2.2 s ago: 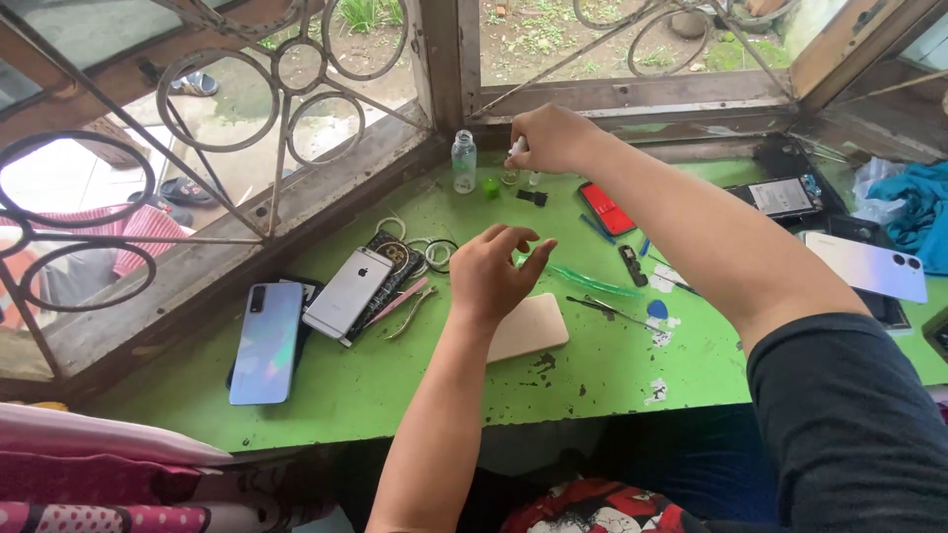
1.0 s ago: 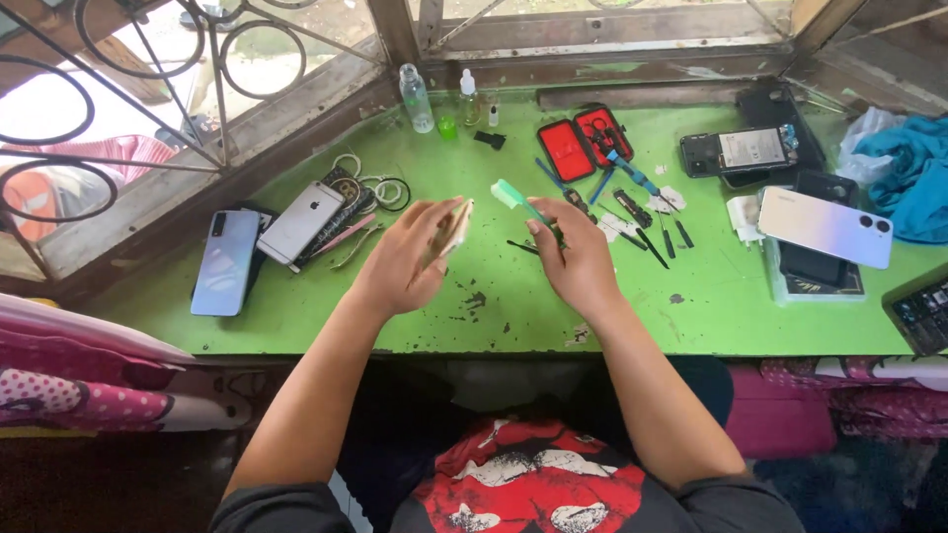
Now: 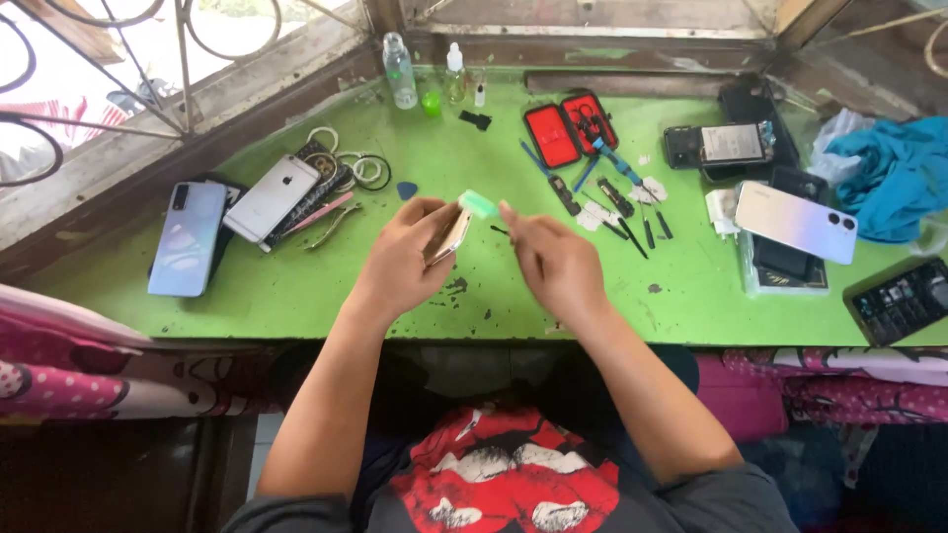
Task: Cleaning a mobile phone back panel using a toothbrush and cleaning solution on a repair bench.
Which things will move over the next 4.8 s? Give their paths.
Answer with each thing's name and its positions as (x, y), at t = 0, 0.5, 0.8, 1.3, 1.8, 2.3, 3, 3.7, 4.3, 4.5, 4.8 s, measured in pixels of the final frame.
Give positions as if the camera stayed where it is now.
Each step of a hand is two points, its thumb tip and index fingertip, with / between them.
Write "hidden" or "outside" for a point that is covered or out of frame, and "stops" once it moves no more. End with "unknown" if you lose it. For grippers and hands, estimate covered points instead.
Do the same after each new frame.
green toothbrush: (505, 221) (496, 243) (494, 252) (509, 226) (499, 232) (507, 232) (495, 238) (502, 247) (487, 265) (482, 266) (473, 265)
left hand: (443, 249)/(460, 209) (443, 255)/(458, 212) (443, 259)/(453, 221) (442, 258)/(452, 218) (436, 256)/(444, 218) (434, 254)/(440, 215) (436, 244)/(446, 203) (447, 225)/(455, 204) (444, 225)/(445, 211) stops
right hand: (513, 256)/(509, 261) (500, 258)/(486, 255) (506, 258)/(494, 260) (515, 238)/(504, 211) (506, 242)/(494, 215) (502, 246)/(484, 221) (506, 253)/(488, 230) (509, 258)/(487, 239) (492, 272)/(472, 258) (489, 271)/(469, 257) (478, 273)/(462, 261)

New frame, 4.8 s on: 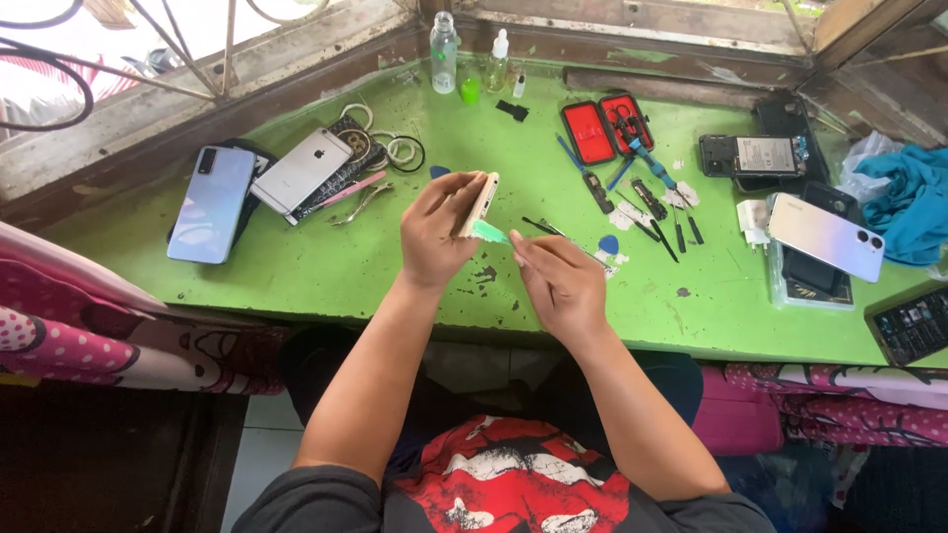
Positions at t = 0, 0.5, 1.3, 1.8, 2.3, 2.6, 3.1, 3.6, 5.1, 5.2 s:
gold and white phone: (477, 206) (478, 211) (477, 205) (486, 209) (488, 208) (486, 205) (485, 204) (501, 163) (508, 176) (508, 176)
green toothbrush: (520, 246) (532, 210) (544, 176) (527, 168) stops
thin black pick tool: (541, 227) (541, 227) (541, 227) (541, 227) (549, 230) (541, 228) (577, 171) (597, 140) (555, 168) (555, 167)
left hand: (485, 205)/(486, 187) (486, 204)/(487, 190) (480, 198)/(481, 181) (489, 205)/(491, 188) (490, 203)/(493, 184) (489, 202)/(492, 180) (494, 204)/(489, 182) (510, 160)/(509, 152) (532, 177)/(507, 167) (532, 176)/(507, 166)
right hand: (520, 256)/(507, 241) (540, 231)/(519, 218) (541, 179)/(537, 163) (585, 247)/(587, 242) (563, 238)/(562, 233) (553, 230)/(560, 233) (572, 176)/(571, 170) (574, 147)/(589, 140) (546, 171)/(541, 172) (549, 168)/(542, 171)

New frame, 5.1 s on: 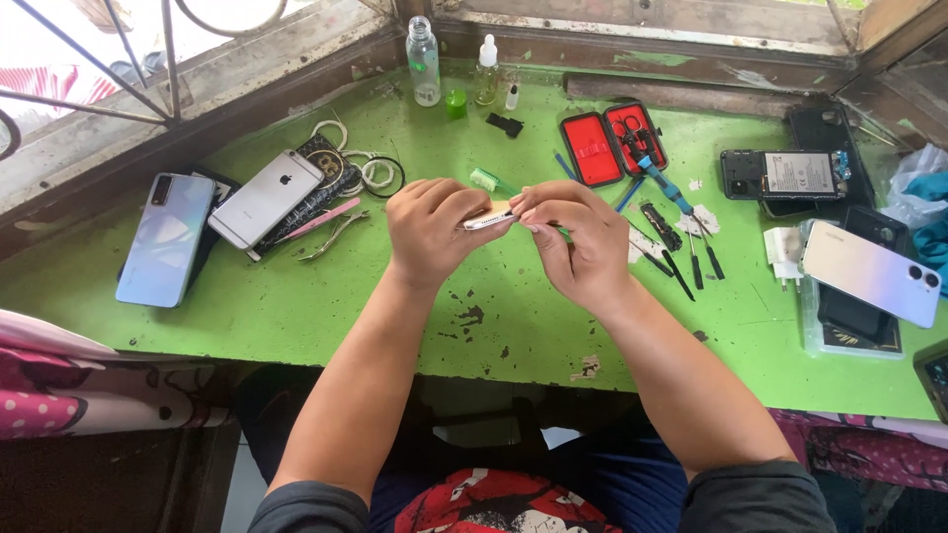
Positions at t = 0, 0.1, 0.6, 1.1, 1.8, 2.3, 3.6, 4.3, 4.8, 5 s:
thin black pick tool: (536, 221) (536, 219) (545, 207) (541, 211) (542, 209) (549, 205) (540, 208) (546, 193) (546, 186) (563, 177)
right hand: (529, 217)/(523, 218) (533, 213)/(525, 215) (541, 205)/(542, 205) (535, 209)/(532, 213) (536, 211)/(529, 213) (537, 206)/(532, 208) (538, 207)/(528, 208) (548, 194)/(543, 193) (546, 192)/(544, 193) (556, 182)/(559, 180)

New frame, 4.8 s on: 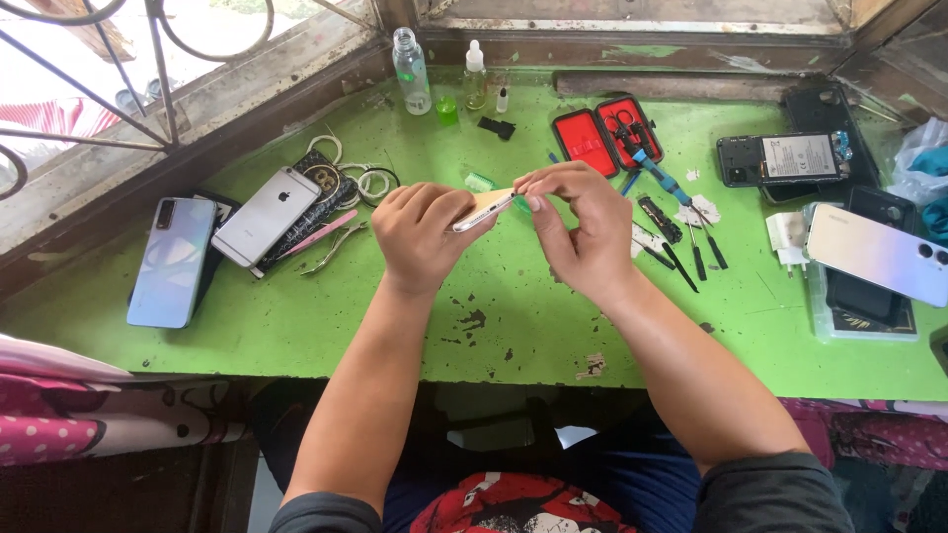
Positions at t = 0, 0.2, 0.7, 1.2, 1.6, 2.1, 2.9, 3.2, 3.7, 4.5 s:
gold and white phone: (483, 209) (490, 209) (482, 207) (485, 205) (472, 198) (469, 194) (487, 203) stops
thin black pick tool: (536, 187) (553, 177) (553, 178) (548, 176) (545, 172) (554, 157) (542, 186) (534, 194) (526, 202) (523, 202)
left hand: (501, 207)/(471, 204) (505, 206)/(477, 205) (502, 207)/(471, 199) (497, 200)/(472, 200) (491, 197)/(460, 195) (484, 191)/(456, 192) (507, 202)/(478, 195) (506, 201)/(480, 195) stops
right hand: (536, 193)/(534, 194) (546, 181)/(549, 180) (551, 179)/(549, 175) (544, 180)/(538, 175) (551, 161)/(538, 155) (535, 168)/(540, 147) (536, 192)/(543, 162) (528, 197)/(533, 189) (539, 201)/(529, 214) (529, 200)/(527, 206)

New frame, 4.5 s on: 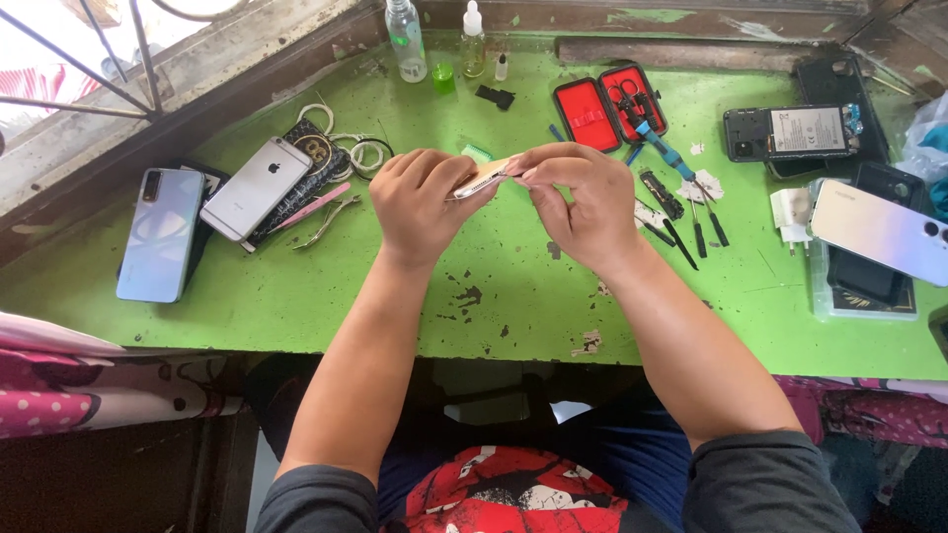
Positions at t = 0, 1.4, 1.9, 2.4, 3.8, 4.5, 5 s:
gold and white phone: (483, 176) (484, 175) (487, 179) (484, 177) (480, 193) (503, 213) (491, 211)
thin black pick tool: (524, 175) (526, 168) (534, 169) (543, 150) (587, 170) (567, 189) (567, 189)
small black screwdriver: (658, 232) (658, 232) (658, 232) (658, 232) hidden (732, 213) (651, 212)
left hand: (500, 175)/(473, 168) (500, 172)/(475, 167) (505, 178)/(479, 172) (502, 173)/(475, 167) (501, 191)/(468, 192) (521, 213)/(488, 210) (517, 215)/(478, 208)
right hand: (531, 172)/(529, 179) (540, 167)/(531, 165) (540, 175)/(527, 168) (555, 153)/(556, 142) (555, 175)/(579, 162) (706, 210)/(703, 204) (649, 217)/(651, 217)

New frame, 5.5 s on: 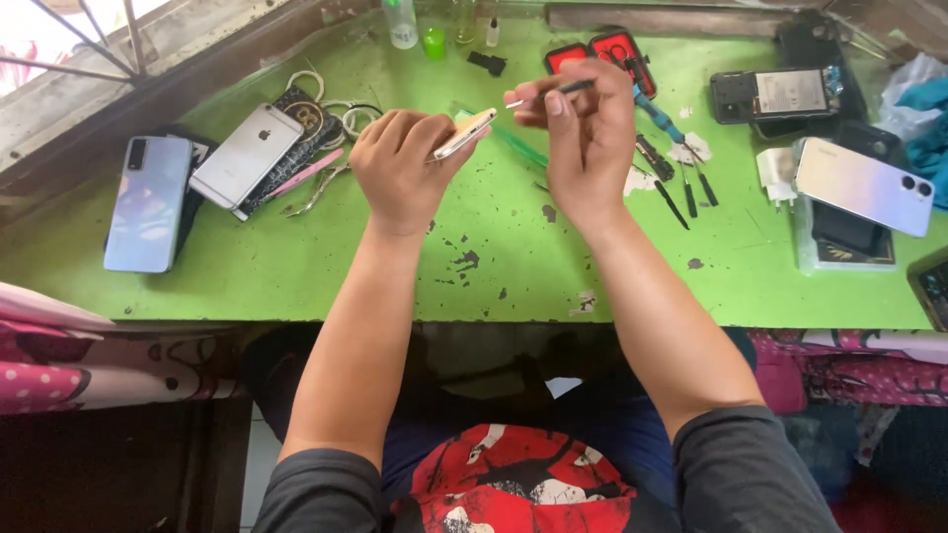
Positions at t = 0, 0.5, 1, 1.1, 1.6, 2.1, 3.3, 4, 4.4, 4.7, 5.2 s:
small black screwdriver: (557, 92) (559, 93) (552, 101) (551, 104) (550, 104) (549, 103) (597, 79) (558, 113) (561, 115) (567, 115) (576, 108)
left hand: (483, 132)/(449, 135) (497, 128)/(462, 133) (497, 129)/(463, 134) (497, 129)/(463, 134) (498, 128)/(461, 134) (497, 129)/(462, 131) (502, 129)/(467, 131) (488, 137)/(460, 133) (495, 143)/(464, 137) stops
right hand: (556, 92)/(563, 72) (554, 100)/(559, 84) (544, 112)/(547, 95) (542, 113)/(546, 98) (540, 111)/(547, 99) (538, 110)/(546, 101) (584, 83)/(596, 70) (543, 114)/(545, 109) (531, 122)/(545, 114) (537, 118)/(548, 113) (562, 107)/(561, 102)

